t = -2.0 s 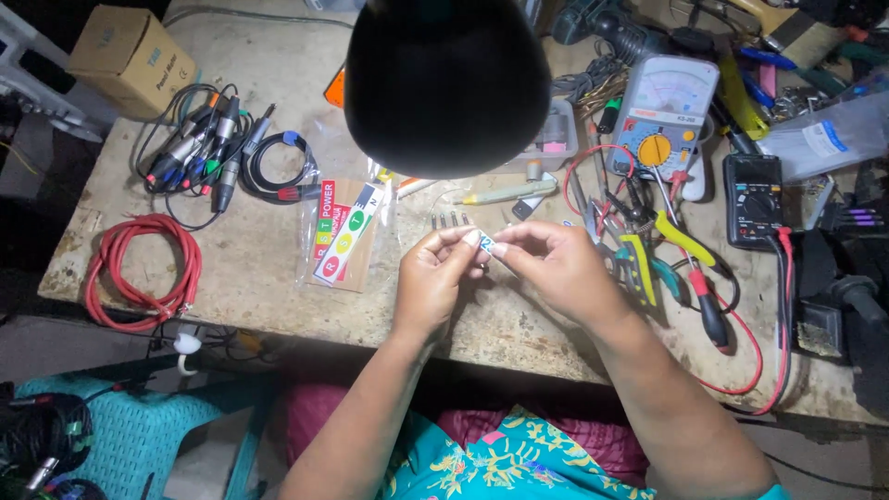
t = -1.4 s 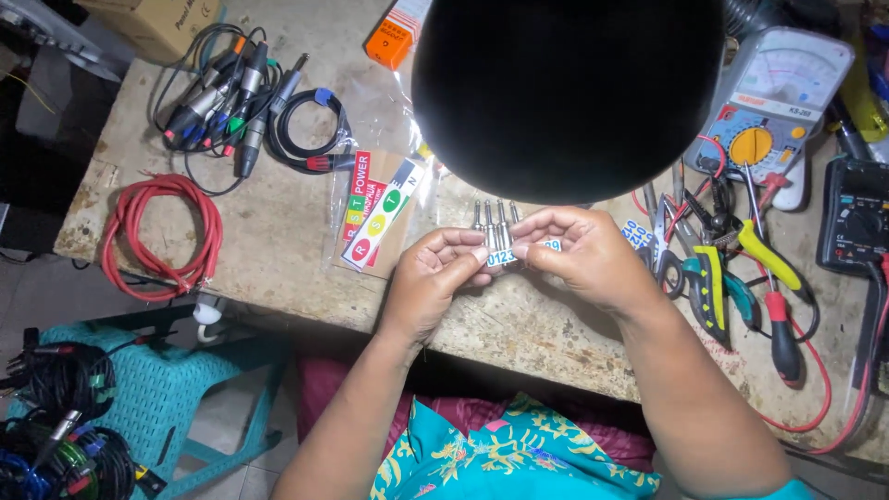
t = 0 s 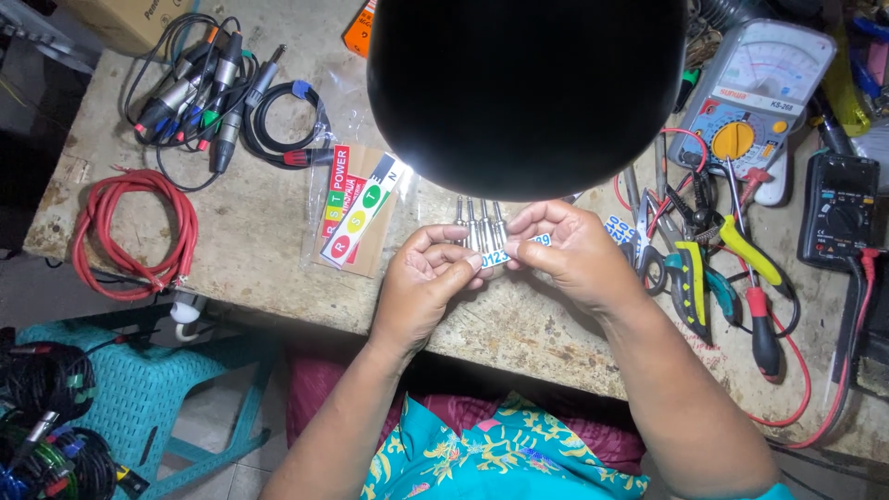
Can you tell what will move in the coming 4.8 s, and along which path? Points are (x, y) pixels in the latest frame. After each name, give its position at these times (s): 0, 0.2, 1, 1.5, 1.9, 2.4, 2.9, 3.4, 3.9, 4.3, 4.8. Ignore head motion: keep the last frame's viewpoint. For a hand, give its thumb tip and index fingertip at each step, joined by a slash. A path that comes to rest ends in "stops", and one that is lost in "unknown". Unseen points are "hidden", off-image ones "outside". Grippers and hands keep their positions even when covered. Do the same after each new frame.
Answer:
white sticker strip with blue digits: (515, 250) (514, 250) (507, 257) (508, 257) (506, 257) (506, 256) (507, 254) (508, 254) (494, 269) (480, 295) (488, 287)
left hand: (477, 262)/(465, 233) (477, 261)/(466, 233) (473, 264)/(460, 238) (471, 264)/(459, 240) (469, 264)/(459, 242) (468, 264)/(459, 241) (467, 261)/(457, 239) (471, 265)/(458, 238) (462, 259)/(454, 238) (473, 278)/(471, 272) (489, 294)/(497, 278)
right hand: (508, 251)/(507, 229) (507, 252)/(506, 229) (503, 260)/(498, 237) (505, 260)/(500, 238) (501, 260)/(499, 239) (502, 258)/(500, 238) (504, 257)/(501, 236) (504, 255)/(502, 236) (498, 269)/(497, 246) (514, 321)/(515, 298) (621, 277)/(633, 260)

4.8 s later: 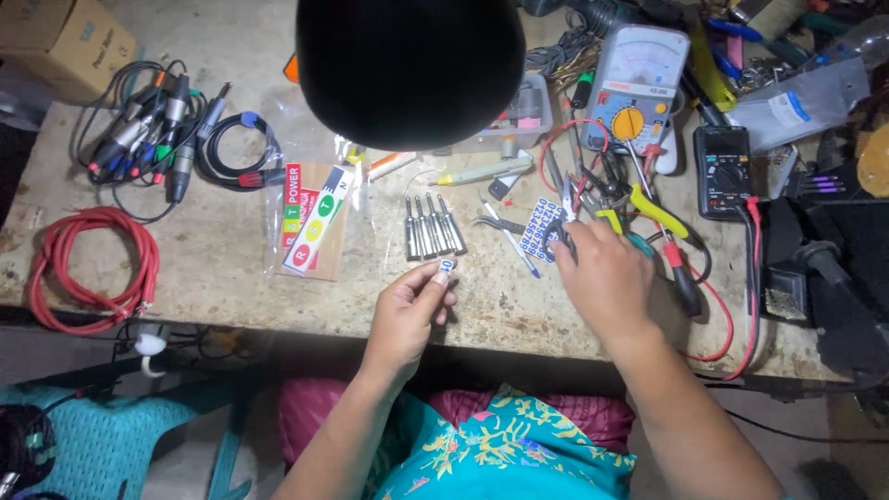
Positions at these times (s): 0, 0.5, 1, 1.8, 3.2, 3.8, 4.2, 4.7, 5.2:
white sticker strip with blue digits: (443, 271) (446, 273) (437, 284) (443, 293) (449, 296) (450, 294) (453, 289) (436, 283) (420, 278)
black-handled scissors: (568, 215) (569, 236) (514, 324) (485, 347) (488, 348) (487, 344) (488, 337) (553, 297) (572, 286)
left hand: (444, 275)/(450, 263) (445, 279)/(440, 270) (436, 284)/(435, 278) (443, 293)/(441, 280) (454, 298)/(451, 283) (456, 298)/(454, 283) (454, 293)/(453, 280) (440, 279)/(438, 270) (462, 261)/(456, 267)
right hand: (559, 247)/(566, 231) (570, 261)/(576, 229) (511, 355)/(503, 314) (475, 365)/(471, 328) (476, 361)/(472, 324) (478, 360)/(474, 326) (481, 351)/(476, 322) (551, 319)/(559, 290) (582, 319)/(579, 297)

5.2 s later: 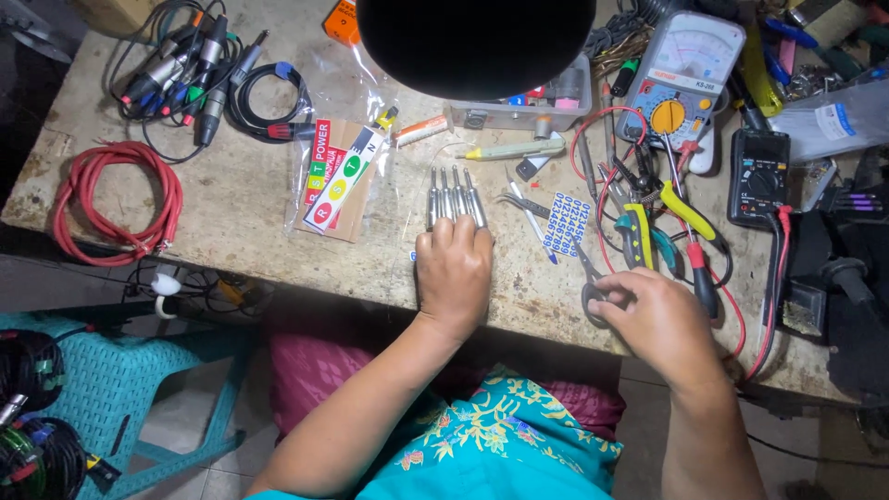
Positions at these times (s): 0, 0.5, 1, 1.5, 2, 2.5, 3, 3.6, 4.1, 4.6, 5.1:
metal jack plug adapter: (433, 200) (433, 200) (436, 207) (453, 215) (507, 224) (526, 238) (535, 244) (541, 256) (555, 249) (552, 250) (567, 236)
metal jack plug adapter: (460, 197) (460, 197) (460, 187) (476, 190) (483, 182) stops
metal jack plug adapter: (474, 200) (474, 200) (473, 183) (498, 178) (503, 186) stops
left hand: (486, 240)/(480, 245) (439, 234)/(446, 244) (422, 189)/(421, 201) (424, 197)/(424, 209) (436, 210)/(440, 216) (466, 229)/(471, 238) (498, 238)/(489, 240) (478, 241)/(491, 230) (481, 238)/(481, 235) (485, 245)/(478, 247) (490, 234)/(486, 217)
right hand: (599, 312)/(599, 289) (506, 233)/(501, 225) (439, 238)/(460, 198) (459, 231)/(469, 214) (488, 233)/(499, 211) (513, 249)/(511, 223) (538, 246)/(527, 226) (560, 249)/(560, 237) (573, 238)/(578, 226) (569, 239)/(573, 227) (572, 225)/(573, 208)

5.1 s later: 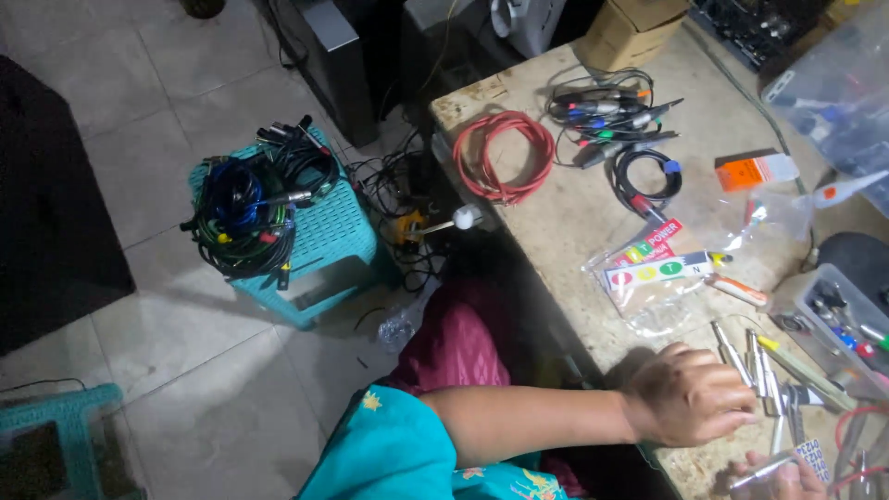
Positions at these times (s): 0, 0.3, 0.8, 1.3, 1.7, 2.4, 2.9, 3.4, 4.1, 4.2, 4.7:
metal jack plug adapter: (764, 469) (740, 455) (722, 461) (719, 461) (719, 461) (718, 460) (717, 460) hidden hidden hidden hidden
short black cable with silver XLR connector: hidden hidden (651, 107) (641, 87) (657, 90) (664, 107) outside (734, 27) (600, 28) (611, 11) outside
bunch of black audio cables with coloured connectors: (600, 111) (600, 111) (612, 126) (608, 115) (614, 129) (619, 131) (626, 110) (646, 109) (620, 97) (614, 98) (604, 108)
left hand: (741, 415)/(753, 402) (657, 220)/(680, 211) (633, 115)/(623, 121) (623, 74)/(625, 75) (664, 99)/(671, 83) (642, 98)/(620, 121) outside/(692, 4) (710, 14)/(709, 22) (584, 39)/(584, 25) (591, 26)/(599, 9) outside
right hand: (787, 468)/(789, 453) (729, 446)/(771, 435) (707, 460)/(755, 447) (704, 463)/(748, 449) (704, 463)/(746, 449) (702, 466)/(743, 450) (704, 465)/(743, 447) (674, 249)/(691, 225) (692, 108)/(689, 84) (706, 122)/(700, 104) (651, 104)/(664, 88)

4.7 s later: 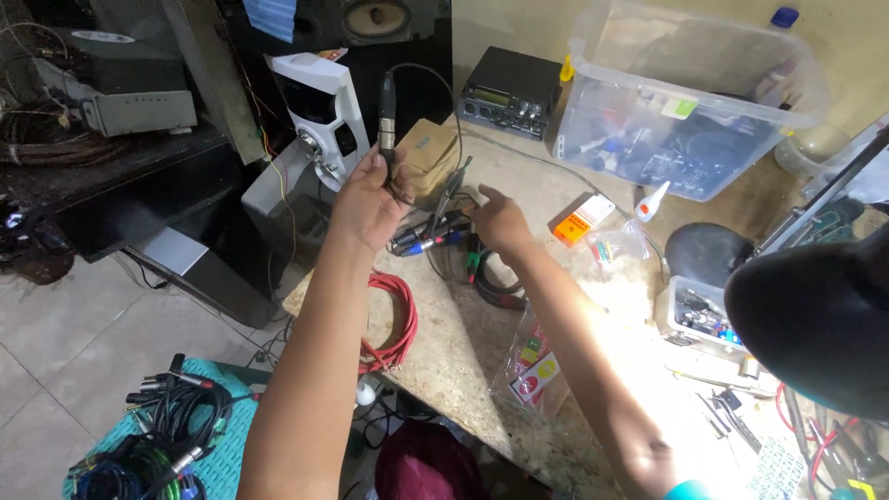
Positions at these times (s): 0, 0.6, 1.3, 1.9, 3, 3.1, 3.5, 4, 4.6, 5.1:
short black cable with silver XLR connector: (388, 132) (369, 132) (460, 237) outside outside outside outside outside outside outside
bunch of black audio cables with coloured connectors: (438, 232) (445, 224) (465, 244) stops
left hand: (379, 156)/(384, 140) (365, 155)/(368, 138) (446, 247)/(460, 221) outside outside outside outside outside outside outside
right hand: (471, 213)/(477, 192) (491, 148)/(475, 151) (500, 258)/(514, 216) outside outside outside outside outside outside outside

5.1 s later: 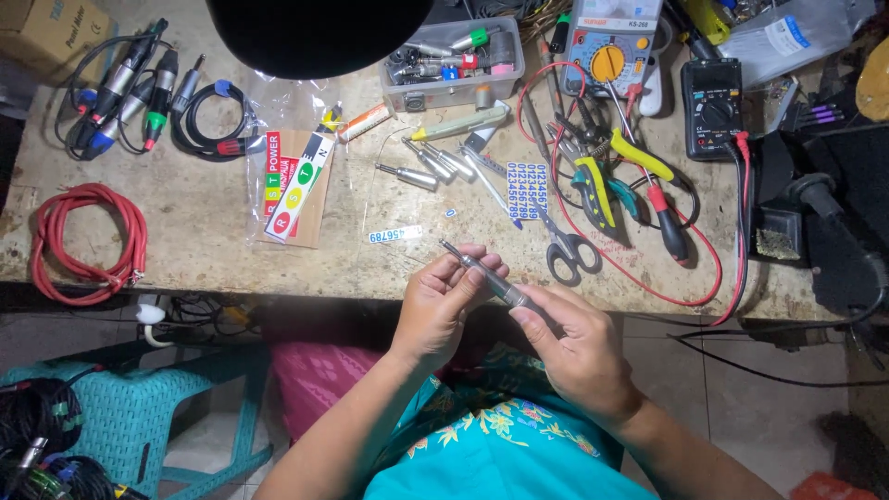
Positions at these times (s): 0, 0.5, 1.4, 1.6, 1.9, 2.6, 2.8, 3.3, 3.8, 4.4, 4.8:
metal jack plug adapter: (479, 271) (456, 266) (451, 269) (452, 268) (452, 273) (448, 274) (446, 275) (458, 281) (366, 244) (454, 271) (455, 281)
short black cable with silver XLR connector: (517, 299) (493, 296) (485, 307) (487, 307) (486, 306) (485, 308) (483, 306) (486, 322) (509, 326) (488, 314) (485, 318)
left hand: (481, 271)/(484, 249) (454, 266)/(467, 239) (444, 257)/(458, 237) (457, 278)/(458, 241) (451, 283)/(455, 241) (444, 284)/(456, 244) (442, 278)/(455, 246) (456, 277)/(466, 253) (376, 247)/(386, 228) (446, 269)/(461, 247) (452, 282)/(466, 262)
right hand: (517, 312)/(509, 283) (497, 314)/(489, 285) (483, 323)/(472, 298) (481, 329)/(480, 299) (487, 324)/(493, 298) (497, 321)/(493, 305) (482, 328)/(490, 300) (488, 313)/(473, 335) (512, 331)/(503, 358) (494, 325)/(467, 326) (489, 328)/(466, 335)

